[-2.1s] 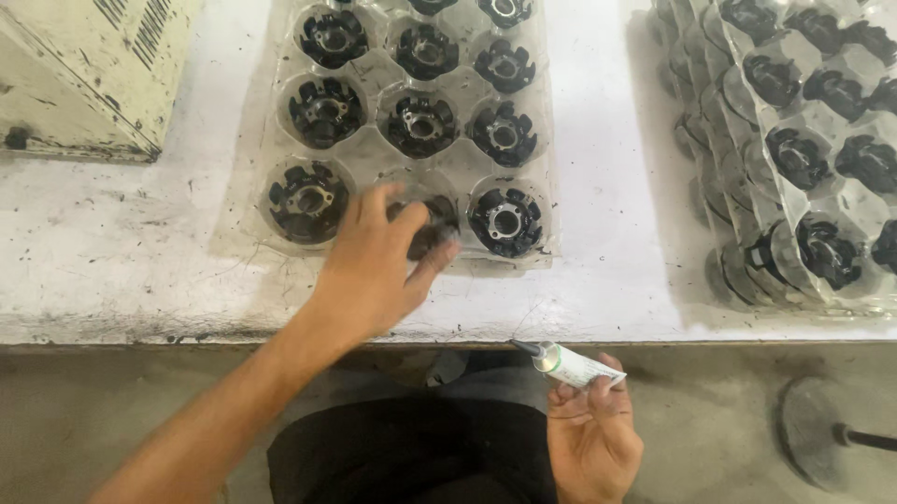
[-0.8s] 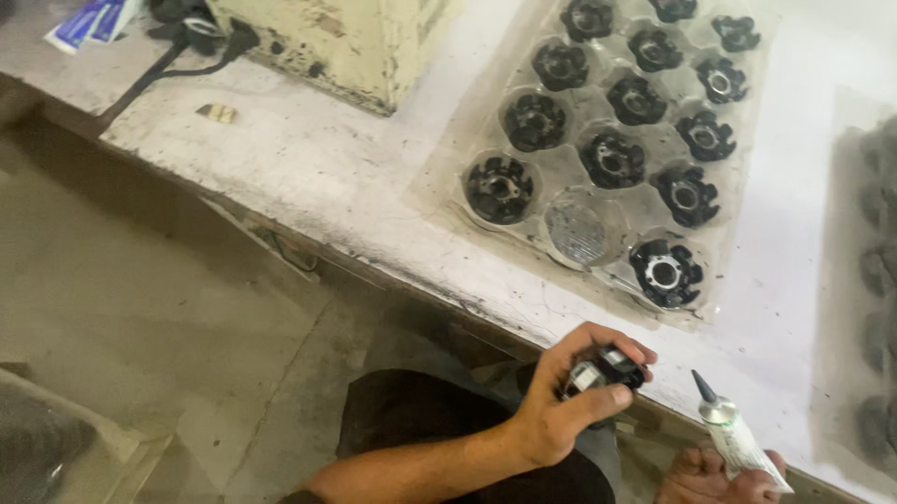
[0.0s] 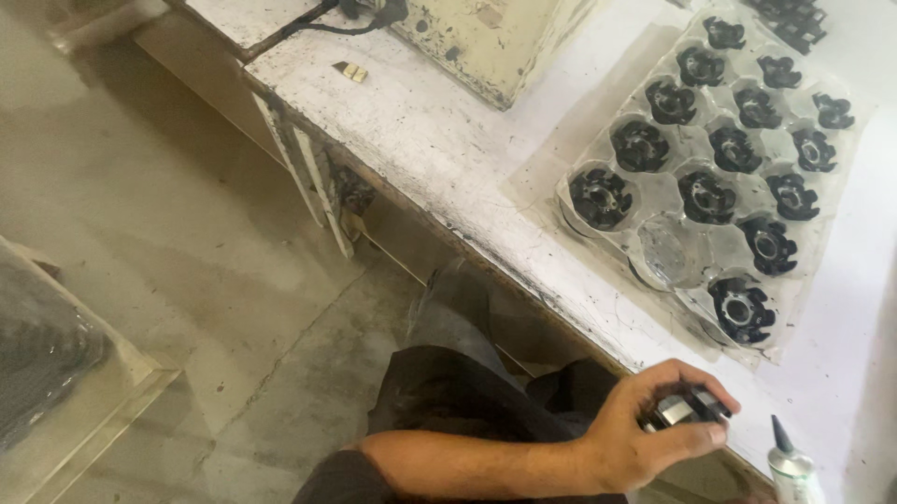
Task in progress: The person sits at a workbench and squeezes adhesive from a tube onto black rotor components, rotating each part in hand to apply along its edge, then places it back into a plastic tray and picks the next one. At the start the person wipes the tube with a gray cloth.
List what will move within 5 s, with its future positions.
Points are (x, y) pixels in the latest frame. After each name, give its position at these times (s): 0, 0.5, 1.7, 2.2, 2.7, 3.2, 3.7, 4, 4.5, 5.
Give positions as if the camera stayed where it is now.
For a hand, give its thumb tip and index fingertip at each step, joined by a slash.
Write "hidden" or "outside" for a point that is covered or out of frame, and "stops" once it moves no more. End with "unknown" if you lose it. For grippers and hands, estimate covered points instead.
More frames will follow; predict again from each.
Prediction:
white adhesive tube: (792, 476) outside outside outside outside outside outside outside outside (714, 474)
black rotor component: (684, 409) (635, 356) (649, 356) (628, 357) (615, 373) (614, 374) (639, 332) (679, 253) (672, 255) (672, 255)
black rotor component: (708, 196) (708, 196) (708, 196) (708, 196) (708, 196) (708, 196) (708, 196) (708, 196) (688, 194) (724, 300)
left hand: (716, 435)/(713, 418) (623, 359)/(655, 342) (640, 354)/(657, 346) (586, 324)/(624, 316) (578, 333)/(622, 337) (577, 332)/(624, 339) (594, 283)/(637, 297) (684, 220)/(681, 217) (703, 225)/(676, 189) (684, 305)/(697, 268)
right hand: (807, 487)/(819, 482) outside outside outside outside outside outside outside outside outside

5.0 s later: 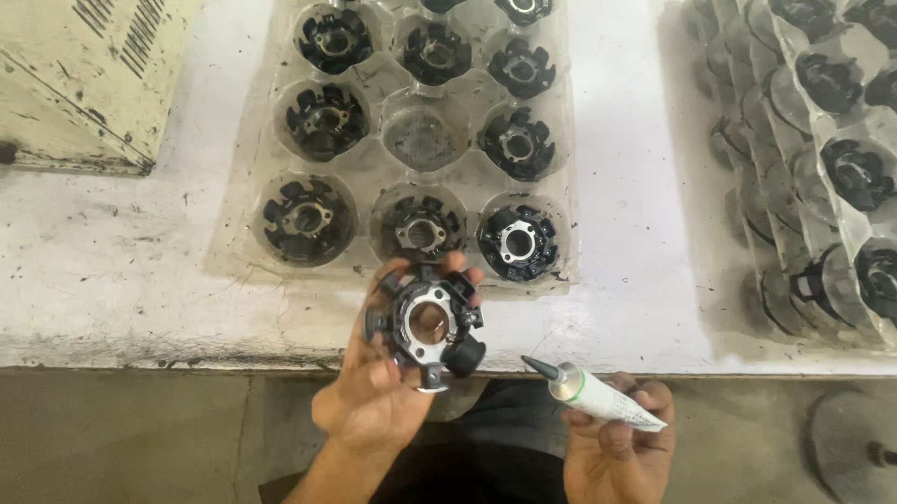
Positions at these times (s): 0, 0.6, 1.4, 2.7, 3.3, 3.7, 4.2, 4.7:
white adhesive tube: (596, 396) (577, 463) (568, 468) (580, 461) (652, 461) (626, 476) (648, 443) (611, 349)
black rotor component: (428, 322) (426, 399) (422, 394) (441, 378) (418, 222) (434, 129) (427, 132) (427, 132)
black rotor component: (517, 144) (517, 144) (517, 144) (517, 144) (517, 144) (517, 144) (537, 149) (537, 382)
left hand: (386, 362)/(419, 263) (435, 423)/(459, 362) (434, 400)/(461, 342) (388, 351)/(447, 317) (358, 185)/(414, 179) (426, 108)/(435, 91) (560, 161)/(520, 143) (567, 443)/(519, 370)
right hand: (626, 432)/(637, 407) (587, 474)/(640, 488) (575, 480)/(625, 495) (595, 473)/(652, 495) (677, 489)/(719, 492) (653, 497)/(693, 499) (680, 469)/(700, 449) (639, 386)/(638, 355)

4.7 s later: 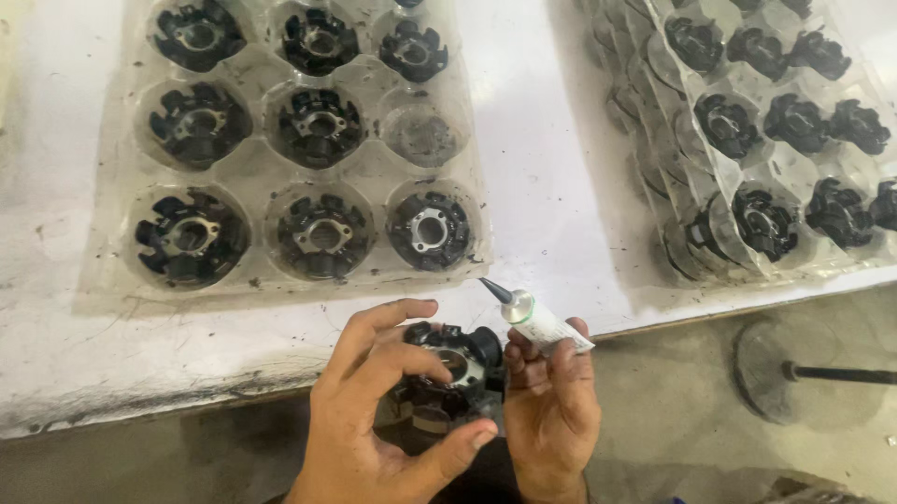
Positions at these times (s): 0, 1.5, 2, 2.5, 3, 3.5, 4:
white adhesive tube: (540, 322) (506, 439) (506, 440) (521, 443) (522, 440) (516, 434) (588, 443)
black rotor component: (446, 371) (300, 421) (312, 398) (300, 404) (341, 386) (347, 373) hidden
left hand: (491, 424)/(435, 361) (327, 427)/(360, 353) (333, 398)/(372, 342) (278, 391)/(338, 330) (297, 369)/(354, 318) (291, 347)/(356, 307) unknown
right hand: (569, 353)/(565, 323) (518, 452)/(566, 453) (515, 448)/(562, 454) (538, 446)/(576, 447) (538, 446)/(590, 455) (538, 444)/(593, 444) (606, 464)/(654, 462)

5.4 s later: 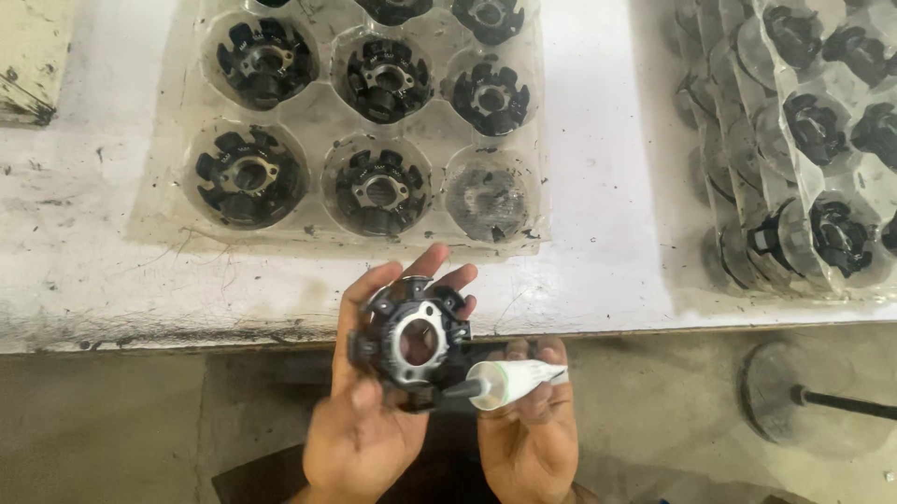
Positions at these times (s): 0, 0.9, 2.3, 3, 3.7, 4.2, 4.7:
white adhesive tube: (513, 381) (534, 438) (558, 433) (552, 429) (674, 429) (640, 375) (620, 362)
black rotor component: (415, 342) (365, 393) (397, 361) (404, 355) (500, 202) (485, 200) (485, 200)
left hand: (390, 393)/(397, 266) (376, 407)/(412, 345) (339, 349)/(399, 294) (344, 333)/(407, 292) (498, 156)/(502, 152) unknown
right hand: (548, 387)/(552, 355) (549, 455)/(591, 458) (576, 447)/(631, 453) (571, 439)/(624, 455) (707, 432)/(729, 445) (670, 393)/(683, 376) (645, 385)/(651, 359)

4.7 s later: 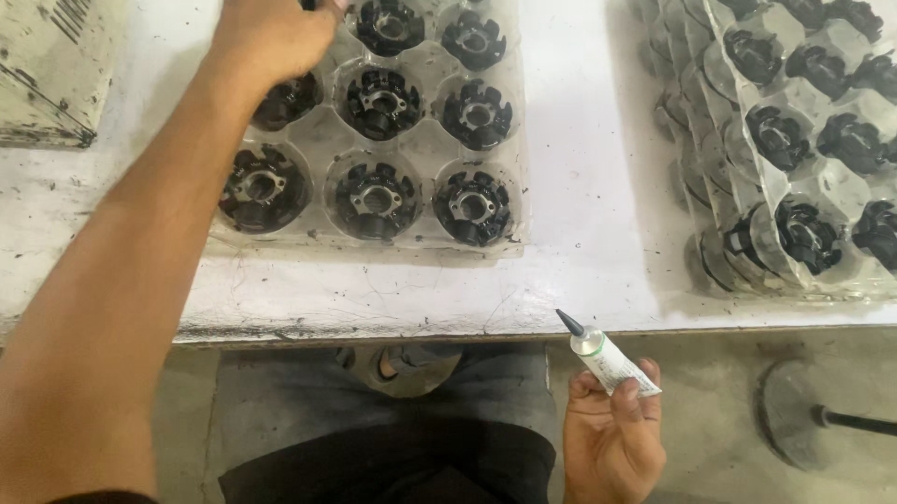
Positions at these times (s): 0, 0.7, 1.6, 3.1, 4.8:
white adhesive tube: (610, 363) (526, 394) (519, 428) (557, 419) (589, 288)
black rotor component: hidden (359, 300) (405, 349) (409, 343) (287, 50)
right hand: (633, 384)/(639, 359) (545, 413)/(575, 398) (529, 432)/(574, 447) (564, 429)/(621, 446) (602, 302)/(629, 302)

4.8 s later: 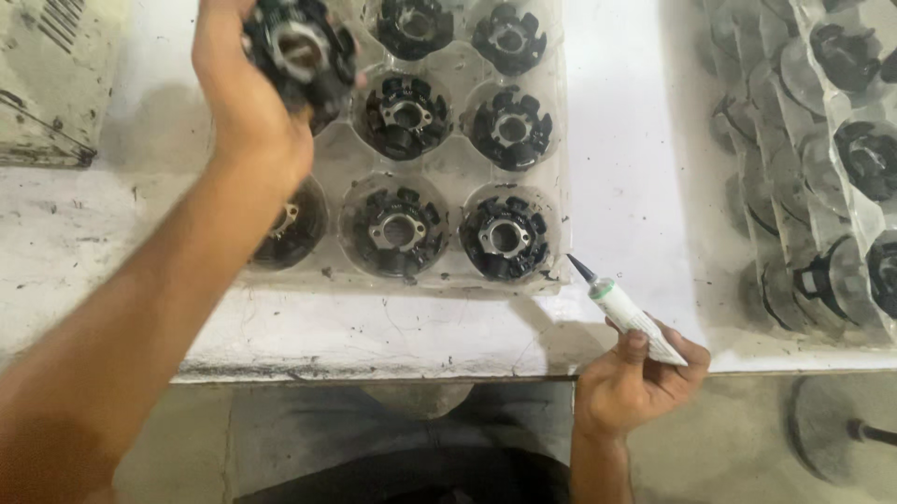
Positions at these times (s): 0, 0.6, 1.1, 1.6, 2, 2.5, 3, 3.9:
white adhesive tube: (628, 318) (611, 338) (619, 322) (552, 411) (553, 485) (552, 482) (554, 481) (561, 465)
black rotor component: (300, 53) (303, 14) stops
black rotor component: hidden hidden outside (358, 335) (388, 450) (400, 425) (402, 410) (423, 383)
right hand: (643, 336)/(674, 337) (620, 351)/(661, 360) (624, 336)/(661, 344) (574, 432)/(603, 407) (562, 493)/(625, 502) (551, 502)/outside (555, 491)/outside (568, 480)/(620, 496)

